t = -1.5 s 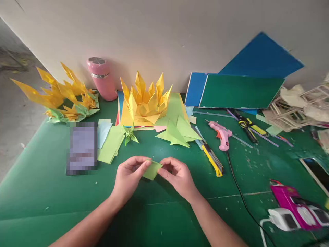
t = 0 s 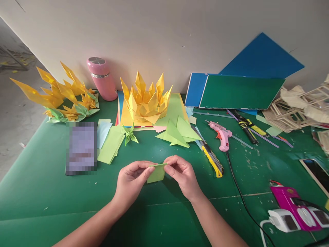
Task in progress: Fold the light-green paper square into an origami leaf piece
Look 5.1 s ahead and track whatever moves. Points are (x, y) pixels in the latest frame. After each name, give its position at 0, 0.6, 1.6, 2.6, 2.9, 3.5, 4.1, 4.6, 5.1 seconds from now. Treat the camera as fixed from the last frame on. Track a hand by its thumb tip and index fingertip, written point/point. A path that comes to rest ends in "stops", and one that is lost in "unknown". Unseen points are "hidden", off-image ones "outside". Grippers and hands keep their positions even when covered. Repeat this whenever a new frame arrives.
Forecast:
small folded light-green paper square: (156, 173) (156, 173) (151, 171) (158, 163) (159, 161) (159, 166) (158, 163) stops
left hand: (156, 168)/(154, 169) (153, 165)/(149, 168) (144, 162)/(143, 166) (158, 174)/(146, 156) (152, 169)/(147, 166) (147, 163)/(153, 167) (149, 169)/(153, 171) (153, 167)/(153, 169) (155, 168)/(154, 171)
right hand: (165, 166)/(167, 170) (162, 170)/(162, 172) (147, 175)/(155, 188) (163, 164)/(168, 157) (166, 163)/(168, 160) (170, 166)/(162, 171) (160, 174)/(158, 175) (162, 166)/(161, 170) (162, 169)/(163, 172)

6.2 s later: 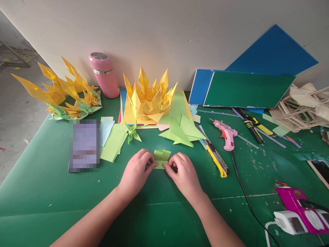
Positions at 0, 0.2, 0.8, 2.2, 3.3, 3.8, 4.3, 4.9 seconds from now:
small folded light-green paper square: (161, 159) (161, 160) (160, 158) (160, 159) (160, 161) (161, 168) (162, 168) (158, 168)
left hand: (154, 161)/(153, 165) (153, 161)/(151, 165) (153, 162)/(153, 164) (152, 161)/(154, 165) (151, 163)/(150, 166) (148, 164)/(153, 166) (154, 162)/(146, 156) (153, 164)/(154, 165)
right hand: (165, 162)/(171, 169) (165, 161)/(171, 167) (164, 161)/(168, 166) (170, 170)/(167, 176) (169, 161)/(160, 153) (161, 173)/(155, 163) (157, 172)/(161, 159) (170, 166)/(162, 170)

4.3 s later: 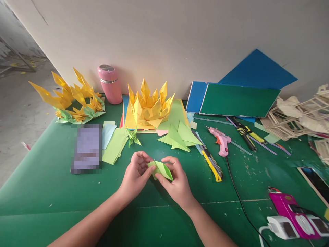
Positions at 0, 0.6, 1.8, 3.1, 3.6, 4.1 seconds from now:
small folded light-green paper square: (161, 170) (157, 170) (159, 165) stops
left hand: (154, 164)/(146, 159) (153, 166)/(153, 167) (151, 170)/(157, 172) (153, 164)/(155, 166) (154, 163)/(156, 167) (155, 164)/(158, 166)
right hand: (156, 174)/(160, 162) (168, 169)/(161, 173) (168, 169)/(160, 171) (166, 164)/(162, 165) (165, 164)/(162, 166) (164, 168)/(158, 166)

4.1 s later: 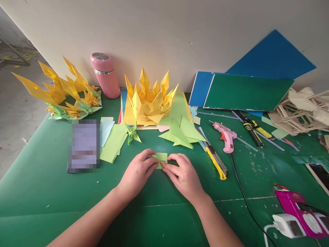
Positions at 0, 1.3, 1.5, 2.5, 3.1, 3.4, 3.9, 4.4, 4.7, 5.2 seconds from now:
small folded light-green paper square: (160, 161) (160, 161) (160, 162) (159, 162) (154, 158) (150, 154) (151, 149) (149, 153) (150, 154) (153, 158)
left hand: (156, 162)/(159, 164) (151, 164)/(158, 163) (148, 166)/(157, 164) (148, 161)/(156, 162) (152, 162)/(147, 161) (144, 152)/(141, 148) (151, 150)/(142, 144) (150, 149)/(145, 143) (150, 150)/(148, 150) (152, 153)/(152, 153)
right hand: (165, 167)/(160, 164) (168, 171)/(166, 172) (164, 172)/(159, 168) (161, 175)/(157, 178) (164, 160)/(160, 152) (162, 150)/(161, 155) (156, 152)/(163, 149) (159, 155)/(155, 150) (158, 155)/(155, 152) (158, 151)/(157, 152)

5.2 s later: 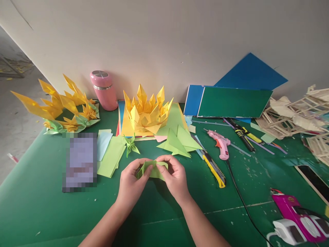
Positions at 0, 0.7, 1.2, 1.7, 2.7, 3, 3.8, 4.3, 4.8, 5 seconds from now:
small folded light-green paper square: (153, 170) (153, 170) (153, 170) (153, 170) (153, 171) (153, 171) (154, 168) (153, 169) (143, 163) (144, 163)
left hand: (152, 166)/(152, 165) (154, 167)/(154, 166) (153, 168)/(153, 166) (151, 168)/(151, 168) (152, 170)/(152, 171) (151, 171)/(151, 170) (153, 169)/(147, 162) (154, 170)/(148, 163) (144, 160)/(134, 157) (144, 160)/(133, 157)

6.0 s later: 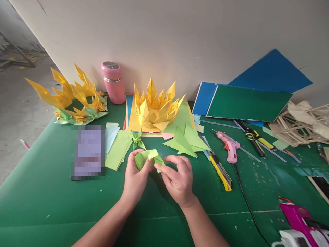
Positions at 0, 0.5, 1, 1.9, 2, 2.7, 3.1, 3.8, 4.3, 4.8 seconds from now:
small folded light-green paper square: (149, 159) (150, 159) (150, 159) (150, 159) (149, 159) (148, 161) (150, 161) (155, 169) (159, 172) (159, 171)
left hand: (152, 156)/(143, 153) (155, 158)/(144, 151) (154, 158)/(143, 153) (153, 160)/(141, 154) (153, 159)/(141, 154) (155, 159)/(142, 156) (158, 161)/(145, 155) (157, 159)/(157, 158) (159, 159)/(157, 157) (157, 156)/(157, 161)
right hand: (165, 165)/(153, 165) (166, 164)/(155, 165) (163, 164)/(156, 166) (157, 165)/(156, 166) (157, 165)/(157, 166) (162, 162)/(159, 165) (161, 162)/(163, 168) (164, 164)/(166, 170) (167, 161)/(170, 167) (166, 160)/(168, 167)

